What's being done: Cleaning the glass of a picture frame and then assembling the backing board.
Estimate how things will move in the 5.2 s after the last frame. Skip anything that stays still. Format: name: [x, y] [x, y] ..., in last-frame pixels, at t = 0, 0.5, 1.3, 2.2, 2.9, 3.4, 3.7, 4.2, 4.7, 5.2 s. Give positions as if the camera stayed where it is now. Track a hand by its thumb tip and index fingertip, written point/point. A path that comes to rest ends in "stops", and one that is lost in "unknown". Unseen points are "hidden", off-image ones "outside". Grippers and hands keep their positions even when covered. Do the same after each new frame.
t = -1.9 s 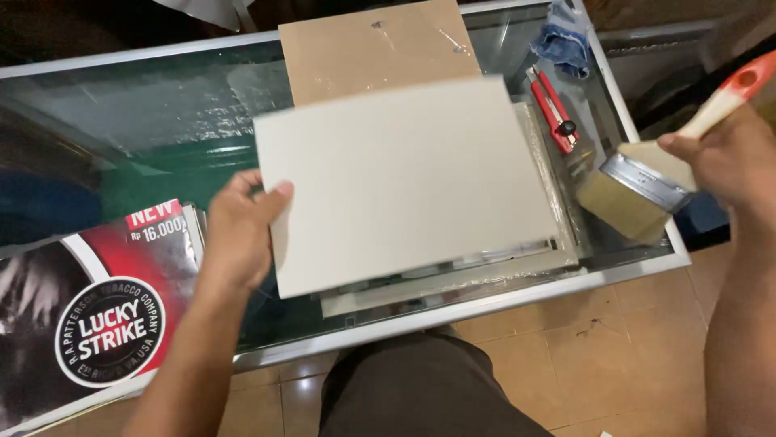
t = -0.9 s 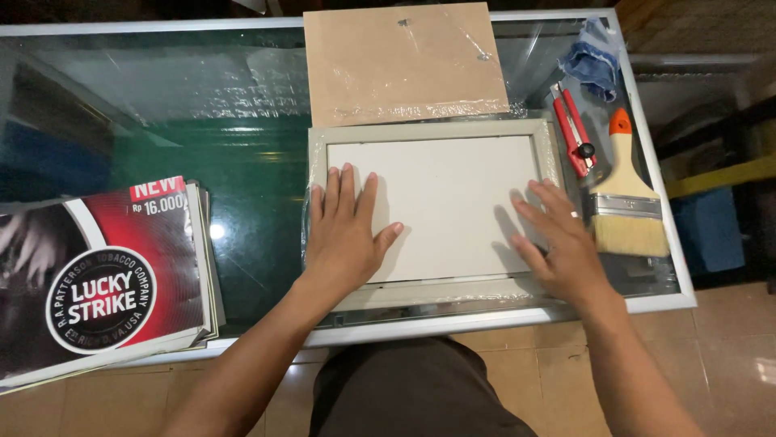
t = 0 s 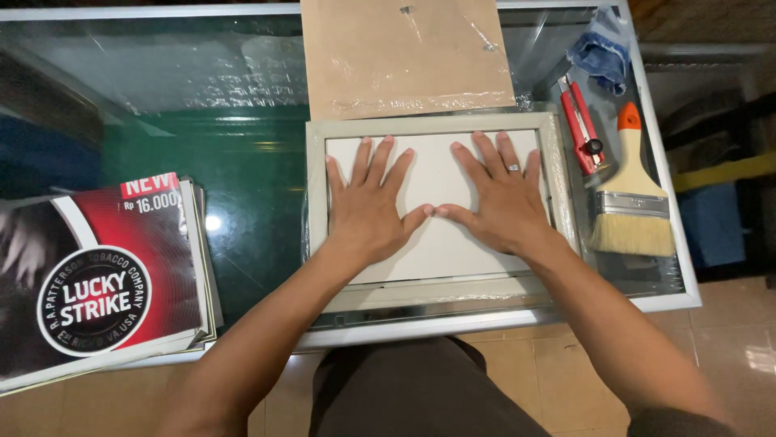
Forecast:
brown backing board: [406, 57] [406, 57] [406, 57] [406, 57] [407, 57] [405, 55] [436, 32] [452, 201] [455, 217] [435, 214]
clear plastic film: [417, 68] [417, 68] [424, 59] [441, 208] [438, 208] [435, 203] [439, 208] hidden hidden hidden
left hand: [428, 207]/[407, 156] [407, 183]/[396, 151] [356, 58]/outside [425, 309]/[432, 265] [458, 322]/[445, 244] [461, 302]/[461, 258] [462, 304]/[463, 260] [465, 307]/[464, 274] [466, 307]/[453, 286] [398, 308]/[386, 275]
right hand: [438, 209]/[458, 150] [460, 177]/[477, 136] [522, 73]/[515, 48] [485, 305]/[474, 265] [469, 46]/[512, 47] [464, 45]/[497, 41] [542, 7]/[535, 12] [531, 266]/[532, 198] [514, 288]/[477, 246] [493, 291]/[510, 229]

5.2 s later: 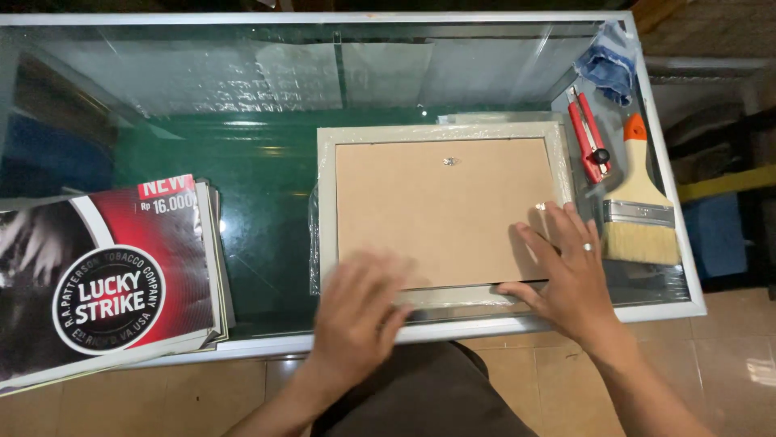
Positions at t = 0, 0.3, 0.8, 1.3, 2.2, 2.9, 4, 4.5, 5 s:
brown backing board: [445, 214] [441, 214] [444, 211] [443, 213] [442, 196] [441, 189] [437, 197] stops
left hand: [404, 306]/[393, 274] [382, 289]/[345, 234] [381, 284]/[341, 232] [378, 288]/[337, 236] [356, 131]/[358, 122] [330, 143]/[326, 138] [372, 277]/[372, 274] [365, 272]/[360, 284] [319, 205]/[310, 206]
right hand: [496, 292]/[515, 231] [493, 286]/[527, 225] [501, 287]/[528, 239] [498, 286]/[525, 237] [508, 142]/[506, 130] [540, 146]/[542, 150] [524, 270]/[523, 266] [515, 270]/[514, 274] [544, 194]/[546, 196]

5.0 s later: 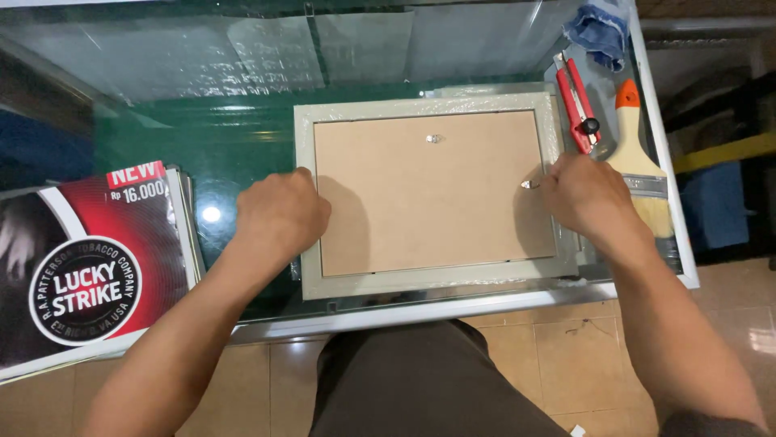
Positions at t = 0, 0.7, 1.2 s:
left hand: [309, 202]/[300, 202] [341, 112]/[345, 105] [317, 150]/[299, 129]
right hand: [548, 185]/[550, 186] [509, 103]/[511, 107] [538, 144]/[557, 123]

